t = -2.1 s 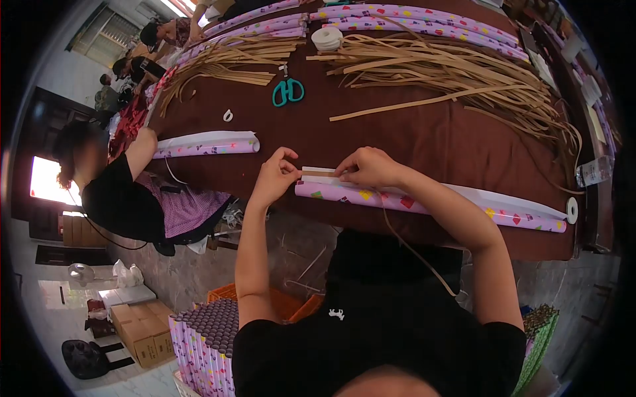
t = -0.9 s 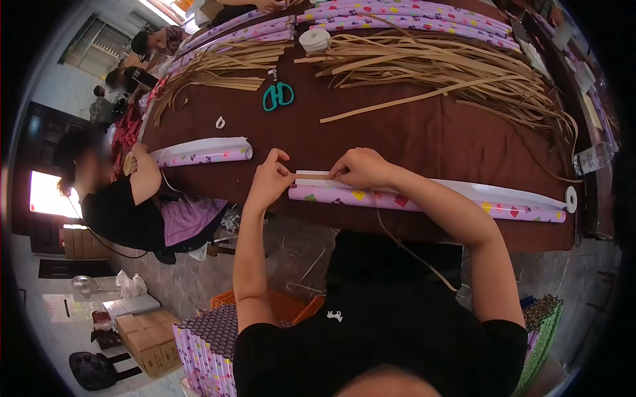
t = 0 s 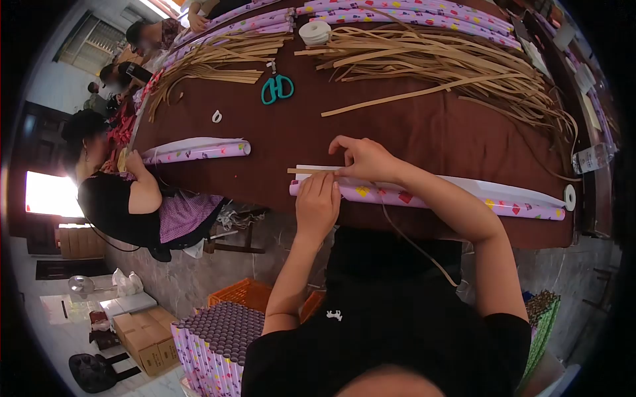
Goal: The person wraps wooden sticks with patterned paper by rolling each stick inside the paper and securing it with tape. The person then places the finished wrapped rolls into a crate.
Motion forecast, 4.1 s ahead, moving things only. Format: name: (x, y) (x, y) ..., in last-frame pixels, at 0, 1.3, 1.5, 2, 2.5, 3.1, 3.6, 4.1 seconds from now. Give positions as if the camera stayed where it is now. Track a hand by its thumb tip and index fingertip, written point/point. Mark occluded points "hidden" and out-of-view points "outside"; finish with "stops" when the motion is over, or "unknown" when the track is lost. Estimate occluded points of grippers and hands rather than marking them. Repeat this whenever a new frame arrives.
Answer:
purple patterned wrapping paper roll: (407, 198) (423, 198) (423, 197) (423, 198) (429, 196) (441, 200) (473, 206) (484, 212)
long thin brown strip: (385, 209) (425, 180) (424, 179) (425, 179) (429, 180) (442, 181) (476, 193) (489, 198)
left hand: (336, 184)/(332, 174) (335, 186)/(333, 175) (335, 186)/(334, 174) (355, 185)/(347, 175) (428, 204)/(427, 188) (423, 209)/(431, 189) (415, 210)/(422, 191) (405, 212)/(415, 194)
right hand: (339, 175)/(336, 160) (434, 179)/(445, 167) (433, 179)/(443, 167) (433, 180)/(442, 168) (432, 179)/(442, 167) (446, 182)/(462, 169) (558, 219)/(557, 220) (551, 211)/(552, 211)

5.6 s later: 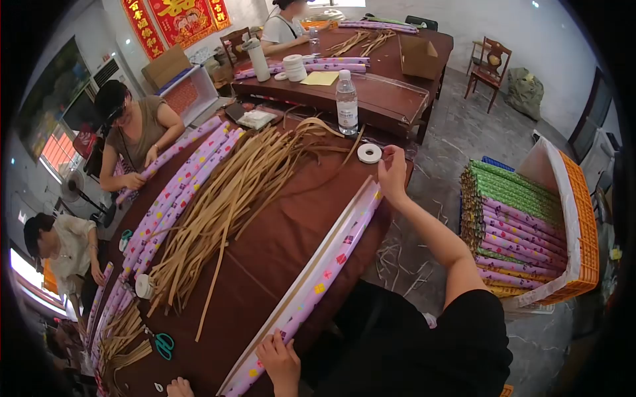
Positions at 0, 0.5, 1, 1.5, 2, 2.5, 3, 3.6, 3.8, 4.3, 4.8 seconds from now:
purple patterned wrapping paper roll: (320, 276) (301, 272) (281, 268) (283, 262) (283, 260) (283, 262) (281, 264) (279, 266) stops
long thin brown strip: (309, 270) (292, 267) (270, 261) (274, 256) (273, 255) (275, 258) (273, 259) (272, 260) stops
left hand: (290, 342)/(276, 331) (276, 337)/(264, 323) (252, 328)/(241, 313) (256, 317)/(248, 307) (257, 316)/(248, 300) (256, 319)/(248, 299) unknown
right hand: (372, 168)/(378, 155) (310, 297)/(299, 283) (280, 280)/(279, 272) (285, 272)/(283, 265) (323, 333)/(250, 332) (351, 312)/(258, 359) (334, 334)/(245, 365) (282, 349)/(209, 365) (291, 360)/(220, 373) (277, 354)/(216, 360) (262, 372)/(215, 371)

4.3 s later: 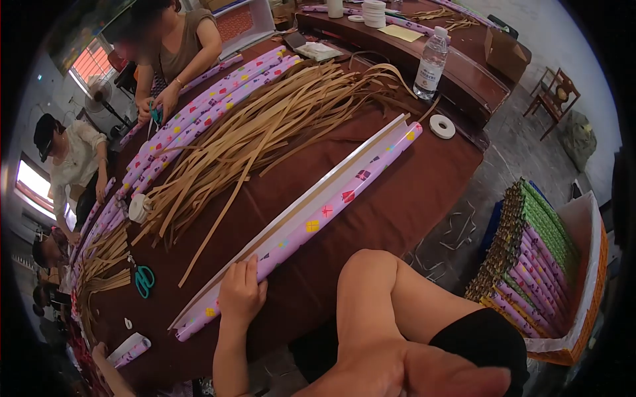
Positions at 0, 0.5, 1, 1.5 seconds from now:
purple patterned wrapping paper roll: (307, 224) (304, 226) (268, 255) (259, 255)
long thin brown strip: (299, 214) (295, 214) (256, 243) (248, 242)
right hand: outside/(192, 382) outside/(187, 386) (283, 271)/(260, 255) (281, 253)/(263, 245)

